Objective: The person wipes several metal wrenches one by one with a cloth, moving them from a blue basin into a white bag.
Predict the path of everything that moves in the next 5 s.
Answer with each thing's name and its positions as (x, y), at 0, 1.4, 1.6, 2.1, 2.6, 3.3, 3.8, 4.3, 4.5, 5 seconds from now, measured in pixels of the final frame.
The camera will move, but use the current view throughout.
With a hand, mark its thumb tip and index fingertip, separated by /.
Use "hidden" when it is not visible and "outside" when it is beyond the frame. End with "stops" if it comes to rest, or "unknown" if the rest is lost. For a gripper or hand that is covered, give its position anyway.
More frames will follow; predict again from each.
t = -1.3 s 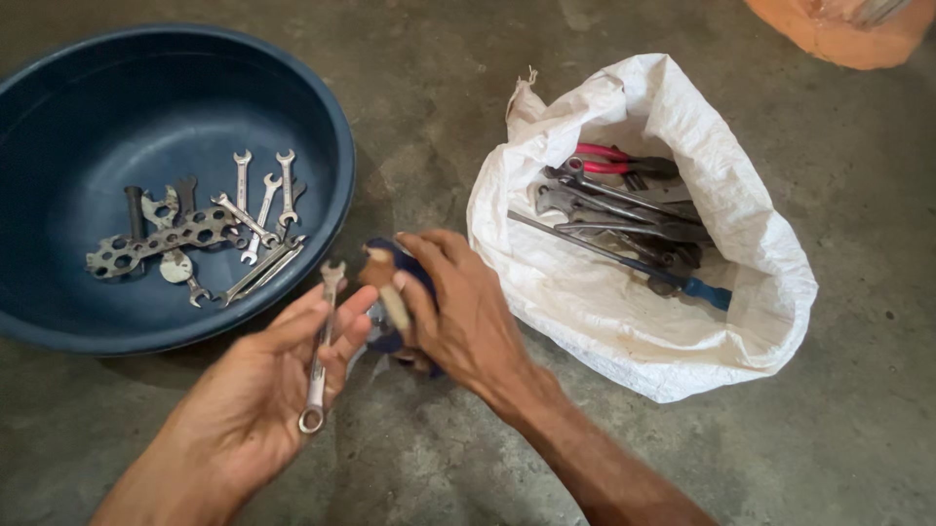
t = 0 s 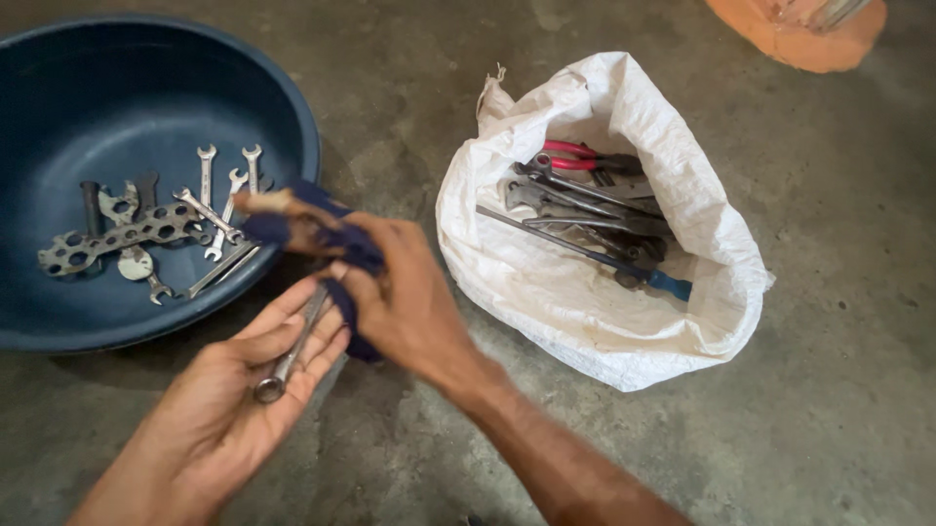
navy and orange patterned cloth: (319, 241) (265, 304) (318, 255) (355, 279) (390, 284) stops
large combination wrench: (297, 343) hidden (274, 360) (139, 322) (114, 291) (122, 255) (122, 213) (115, 211) stops
left hand: (284, 322)/(319, 295) (275, 299)/(318, 301) (278, 309)/(314, 283) (114, 244)/(183, 259) (64, 215)/(145, 242) (123, 244)/(141, 239) (116, 246)/(111, 218) (111, 261)/(89, 221) (110, 254)/(90, 216) (121, 219)/(99, 191)
right hand: (336, 267)/(348, 214) (260, 304)/(287, 256) (319, 253)/(337, 213) (314, 277)/(345, 219) (101, 286)/(135, 237) (146, 262)/(165, 240) (184, 280)/(211, 207) (218, 250)/(218, 206) (219, 237)/(223, 206) (192, 241)/(209, 249)

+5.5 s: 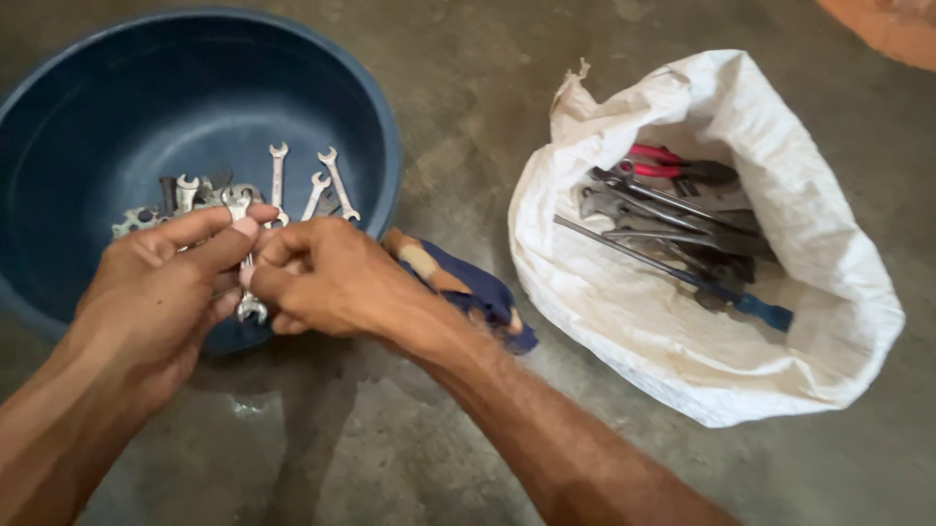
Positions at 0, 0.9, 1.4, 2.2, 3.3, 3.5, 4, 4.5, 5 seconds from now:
navy and orange patterned cloth: (465, 289) (490, 291) (441, 276) (387, 309) (380, 277) (350, 297) (364, 284) (309, 317) (333, 315)
small combination wrench: (244, 256) (320, 385) (340, 393) (375, 411) (373, 413) (382, 435) hidden hidden hidden
left hand: (255, 228)/(271, 215) (332, 360)/(344, 324) (349, 373)/(362, 339) (315, 308)/(408, 318) (375, 353)/(389, 310) (382, 341)/(398, 336) (344, 339)/(358, 353) (333, 300)/(374, 290) (299, 312)/(355, 295)
right hand: (249, 275)/(265, 296) (414, 344)/(389, 294) (440, 325)/(425, 282) (373, 319)/(412, 241) (355, 321)/(391, 225) (326, 356)/(366, 241) (331, 332)/(374, 221) (296, 388)/(338, 284) (329, 363)/(357, 280)

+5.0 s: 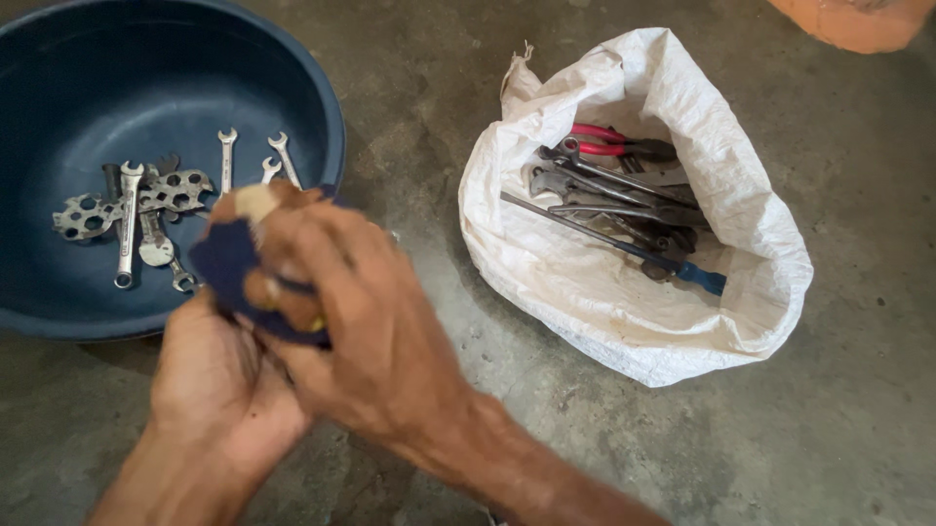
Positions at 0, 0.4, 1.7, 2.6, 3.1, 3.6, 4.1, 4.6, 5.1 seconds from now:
navy and orange patterned cloth: (260, 263) (317, 206) (364, 192) (267, 283) (330, 224) (350, 225) (371, 223) (306, 262) (324, 268)
small combination wrench: hidden (317, 339) (310, 328) (297, 347) (291, 355) (311, 347) (302, 325) (294, 340) (288, 354)
left hand: (237, 269)/(296, 255) (244, 232)/(357, 231) (315, 286)/(348, 246) (286, 267)/(317, 258) (294, 292)/(315, 263) (234, 256)/(340, 256) (296, 278)/(325, 253) (284, 272)/(317, 257) (284, 304)/(298, 284)
right hand: (255, 304)/(277, 224) (300, 246)/(334, 166) (347, 191)/(388, 145) (261, 341)/(290, 242) (305, 233)/(347, 172) (344, 203)/(370, 175) (369, 209)/(400, 169) (290, 290)/(326, 206) (327, 253)/(331, 192)

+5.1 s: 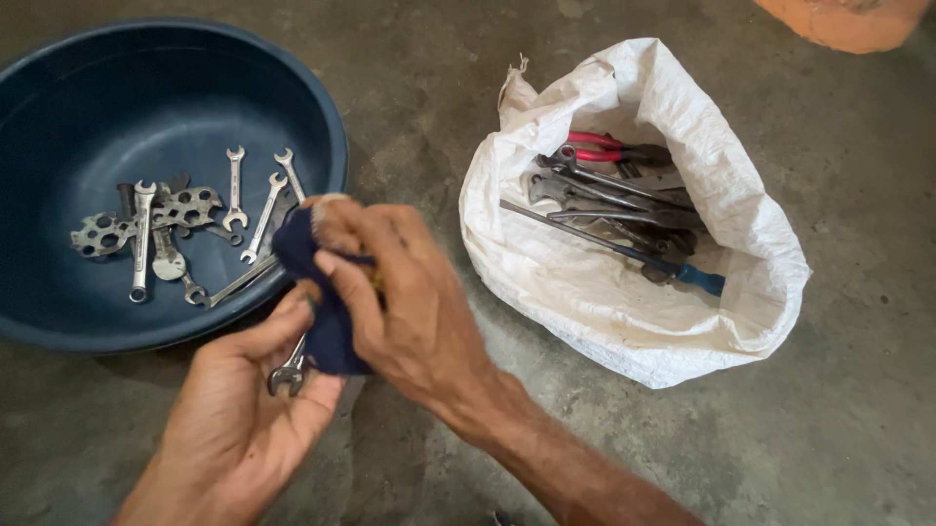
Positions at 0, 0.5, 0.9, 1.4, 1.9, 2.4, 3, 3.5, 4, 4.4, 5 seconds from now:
navy and orange patterned cloth: (325, 278) (325, 244) (310, 247) (279, 267) (297, 246) (289, 251) (302, 239) (252, 271) (305, 243) (357, 283) (374, 285)
small combination wrench: (294, 362) (311, 336) (308, 333) (308, 382) (313, 349) (314, 352) (324, 365) (313, 352) (302, 339) (278, 317) (226, 296)
left hand: (289, 314)/(304, 295) (226, 275)/(336, 274) (255, 266)/(312, 241) (313, 309)/(340, 293) (305, 305)/(324, 283) (232, 290)/(312, 270) (343, 316)/(361, 279) (325, 299)/(362, 285) (294, 310)/(332, 277) (271, 307)/(301, 287) (203, 292)/(239, 274)
right hand: (328, 264)/(331, 206) (323, 264)/(333, 207) (317, 260)/(327, 198) (269, 321)/(279, 240) (309, 267)/(309, 218) (292, 267)/(298, 197) (305, 254)/(323, 195) (256, 306)/(267, 246) (310, 266)/(303, 193) (368, 291)/(374, 240) (354, 303)/(368, 250)

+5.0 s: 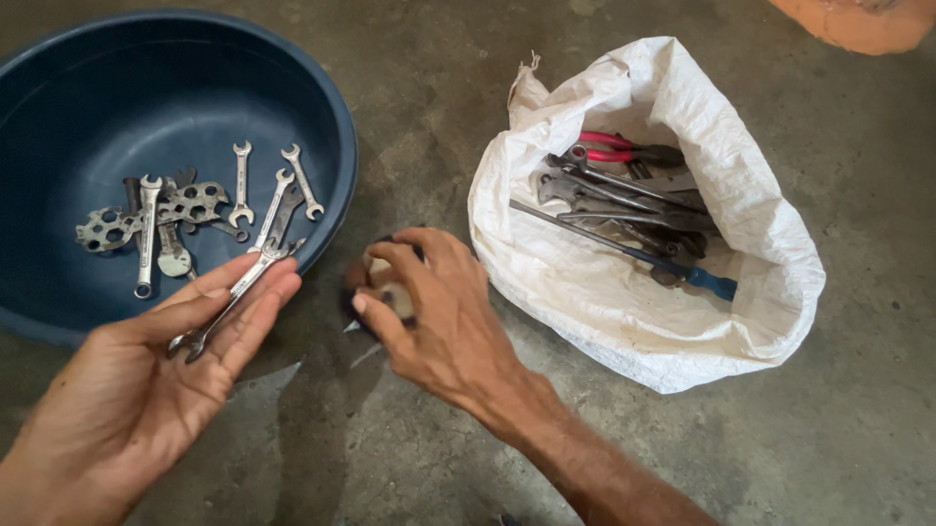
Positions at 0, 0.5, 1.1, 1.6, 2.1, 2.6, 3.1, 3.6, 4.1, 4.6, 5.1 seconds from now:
navy and orange patterned cloth: (380, 285) (422, 289) (422, 289) (422, 289) (422, 289) (422, 289) (422, 289) (422, 289) (433, 286) (402, 277) (318, 306)
small combination wrench: (234, 297) (229, 299) hidden hidden hidden (174, 236) stops
double open-ended wrench: (303, 181) (303, 181) (303, 181) (303, 181) (303, 181) (277, 189) (249, 199) (217, 209) (235, 293) (299, 341) hidden
left hand: (211, 292)/(246, 273) (174, 258)/(232, 254) (131, 187)/(197, 211) (86, 191)/(106, 198) (212, 249)/(197, 212) (253, 218)/(253, 193) (259, 248)/(251, 204) (224, 239)/(218, 194) (237, 308)/(254, 253) (299, 348)/(312, 295) (294, 317)/(326, 303)
right hand: (364, 304)/(378, 251) (235, 298)/(224, 248) (155, 247)/(165, 234) (149, 293)/(132, 237) (238, 223)/(255, 173) (257, 185)/(278, 166) (253, 205)/(295, 154) (239, 192)/(238, 182) (326, 281)/(323, 264) (388, 343)/(349, 285) (321, 331)/(323, 258)

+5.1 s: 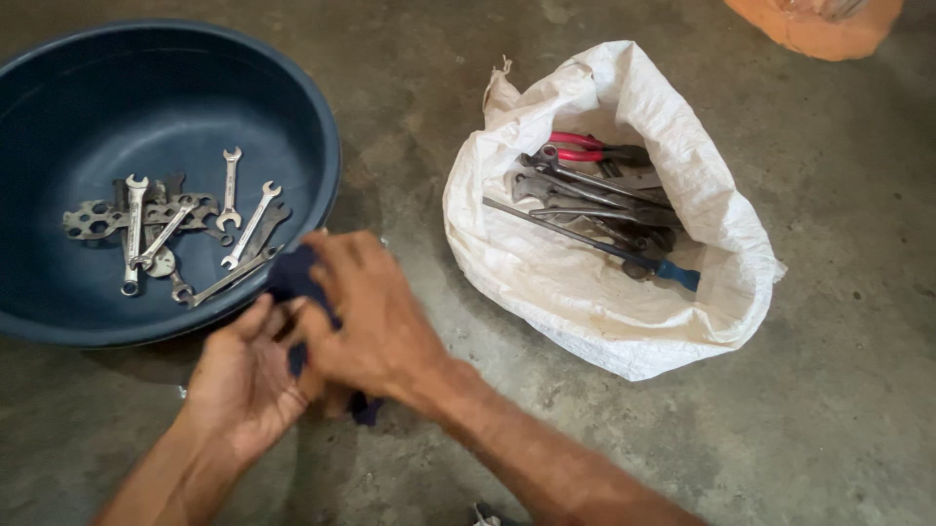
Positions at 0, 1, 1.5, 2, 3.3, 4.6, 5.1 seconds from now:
navy and orange patterned cloth: (307, 300) (344, 305) (342, 281) (346, 267) (346, 197) (357, 197) (297, 180)
double open-ended wrench: hidden hidden (359, 364) (359, 338) (273, 314) (289, 284) (297, 301)
left hand: (282, 307)/(314, 294) (256, 260)/(346, 277) (263, 247)/(349, 258) (274, 257)/(363, 269) (296, 247)/(320, 227) (301, 250)/(318, 217) (297, 255)/(334, 227)
right hand: (305, 316)/(309, 248) (327, 267)/(334, 225) (327, 247)/(348, 207) (343, 240)/(356, 207) (338, 195)/(356, 146) (355, 198)/(367, 153) (303, 212)/(318, 143)

